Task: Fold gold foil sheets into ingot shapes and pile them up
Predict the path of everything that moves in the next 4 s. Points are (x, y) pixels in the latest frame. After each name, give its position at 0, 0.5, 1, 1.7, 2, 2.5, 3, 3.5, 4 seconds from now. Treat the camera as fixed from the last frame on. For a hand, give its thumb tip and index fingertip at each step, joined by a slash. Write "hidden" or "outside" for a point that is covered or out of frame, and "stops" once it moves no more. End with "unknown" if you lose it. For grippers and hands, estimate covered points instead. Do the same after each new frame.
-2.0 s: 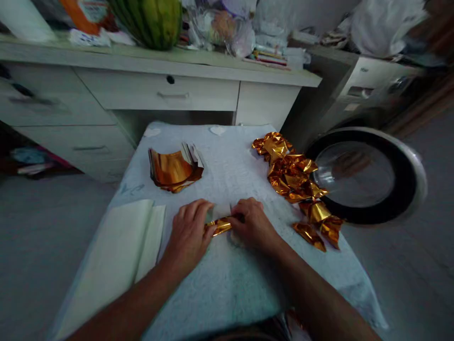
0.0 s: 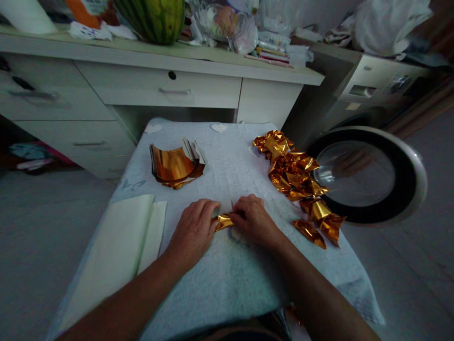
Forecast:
gold foil sheet with white backing: (223, 219) (220, 219) (216, 216) stops
left hand: (214, 219)/(220, 208) (211, 219)/(211, 221) (219, 239)/(229, 231) (215, 243)/(229, 226) (213, 245)/(226, 228) (229, 245)/(230, 220) (231, 248)/(230, 221) (232, 246)/(230, 222) (207, 259)/(207, 237)
right hand: (230, 215)/(234, 220) (230, 215)/(234, 220) (233, 215)/(236, 220) (234, 214)/(237, 218) (234, 213)/(236, 217) (233, 213)/(236, 216) (235, 212)/(236, 209) (231, 214)/(228, 215) (230, 218)/(226, 214)

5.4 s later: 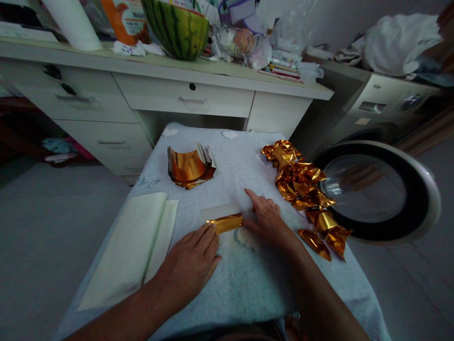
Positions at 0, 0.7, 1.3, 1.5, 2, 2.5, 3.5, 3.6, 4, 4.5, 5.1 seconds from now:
gold foil sheet with white backing: (224, 220) (223, 218) (222, 219) (222, 220) (223, 219) (224, 220) (219, 210) (219, 210) (219, 210) stops
left hand: (216, 250)/(218, 237) (219, 238)/(227, 226) (214, 244)/(218, 234) (214, 243)/(216, 238) (214, 239)/(217, 237) (215, 227)/(218, 231) (202, 206)/(199, 192) (202, 206)/(200, 198) (202, 210)/(208, 217) (206, 208)/(209, 201) (208, 214)/(217, 205)
right hand: (246, 221)/(246, 191) (232, 218)/(233, 208) (222, 227)/(233, 214) (224, 228)/(234, 213) (241, 220)/(245, 209) (237, 216)/(240, 215) (236, 212)/(237, 194) (235, 213)/(237, 194) (234, 214)/(234, 200) (246, 217)/(239, 192) (236, 219)/(228, 221)

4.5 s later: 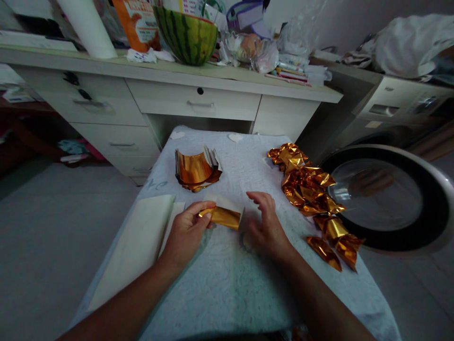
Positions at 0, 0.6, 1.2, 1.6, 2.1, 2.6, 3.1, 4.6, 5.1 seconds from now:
gold foil sheet with white backing: (223, 217) (225, 218) (229, 224) stops
left hand: (212, 212)/(216, 205) (214, 217)/(223, 208) (222, 233)/(231, 232) (229, 237)/(234, 233) (227, 233)/(229, 237) (227, 233)/(229, 240) (227, 232)/(228, 240) (225, 227)/(225, 233) (223, 228)/(224, 233)
right hand: (252, 221)/(246, 196) (242, 223)/(234, 226) (241, 228)/(235, 230) (243, 230)/(237, 227) (241, 230)/(236, 231) (233, 233)/(231, 234) (242, 232)/(238, 231) (235, 227)/(238, 229) (237, 226)/(238, 227)

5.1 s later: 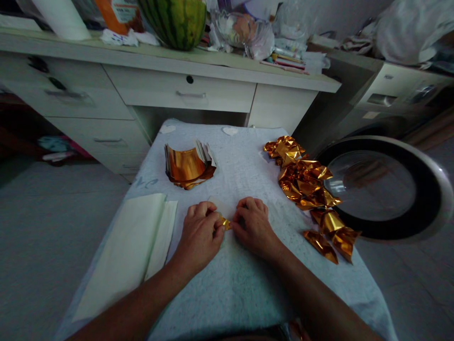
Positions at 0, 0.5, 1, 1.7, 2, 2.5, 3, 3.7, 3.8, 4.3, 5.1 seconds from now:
gold foil sheet with white backing: (226, 221) (223, 225) (221, 224) (224, 224) (223, 224) (221, 222) (221, 219) (222, 208) (225, 209) (234, 213) (229, 218)
left hand: (219, 225)/(220, 231) (215, 227)/(227, 222) (217, 226)/(227, 223) (213, 228)/(226, 222) (209, 230)/(227, 222) (217, 225)/(225, 222) (208, 218)/(210, 198) (213, 214)/(209, 195) (215, 217)/(213, 197) (226, 235)/(227, 205) (223, 242)/(232, 240)
right hand: (233, 223)/(234, 224) (234, 222)/(234, 214) (225, 225)/(234, 214) (238, 224)/(228, 201) (241, 224)/(228, 201) (233, 226)/(236, 202) (234, 229)/(234, 205) (248, 205)/(241, 204) (243, 207)/(239, 210) (246, 208)/(251, 201) (237, 217)/(231, 218)

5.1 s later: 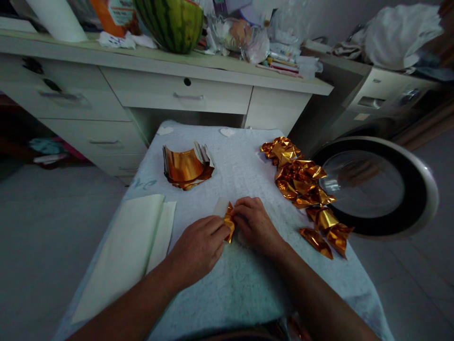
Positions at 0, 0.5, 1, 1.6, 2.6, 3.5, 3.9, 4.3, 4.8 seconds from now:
left hand: (222, 241)/(231, 239) (223, 236)/(225, 240) (223, 236)/(223, 238) (219, 235)/(218, 238) (215, 233)/(214, 239) (214, 233)/(214, 238) (212, 233)/(222, 227) stops
right hand: (235, 216)/(229, 218) (242, 227)/(227, 221) (231, 231)/(229, 230) (231, 231)/(228, 231) (228, 228)/(229, 229) (228, 227)/(230, 228) (230, 226)/(229, 223) (223, 231)/(229, 223) (227, 229)/(229, 227)

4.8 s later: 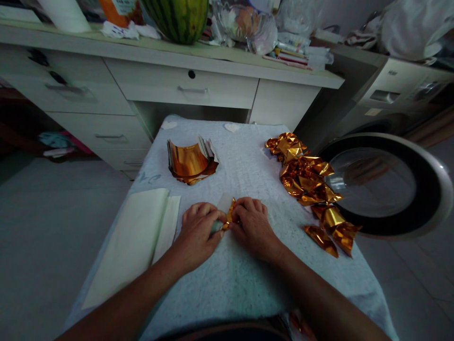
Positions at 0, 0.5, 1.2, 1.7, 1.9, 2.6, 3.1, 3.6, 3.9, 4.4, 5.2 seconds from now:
gold foil sheet with white backing: (227, 214) (227, 214) (227, 214) (228, 214) (228, 214) (229, 213) (229, 212) (226, 213) (223, 212) (225, 210) (225, 204)
left hand: (219, 230)/(226, 223) (223, 229)/(224, 224) (220, 227)/(227, 223) (218, 228)/(228, 222) (218, 228)/(227, 222) (222, 226)/(228, 222) (223, 225)/(227, 221) (223, 225)/(218, 189) (227, 223)/(214, 185) (229, 220)/(225, 201) (218, 210)/(209, 201)
right hand: (231, 224)/(233, 222) (232, 223)/(233, 223) (230, 224)/(233, 221) (237, 221)/(231, 212) (242, 222)/(231, 211) (242, 207)/(240, 207) (237, 210)/(237, 208) (238, 211)/(235, 211) (236, 212)/(234, 209) (236, 207)/(237, 212) (239, 208)/(238, 205)

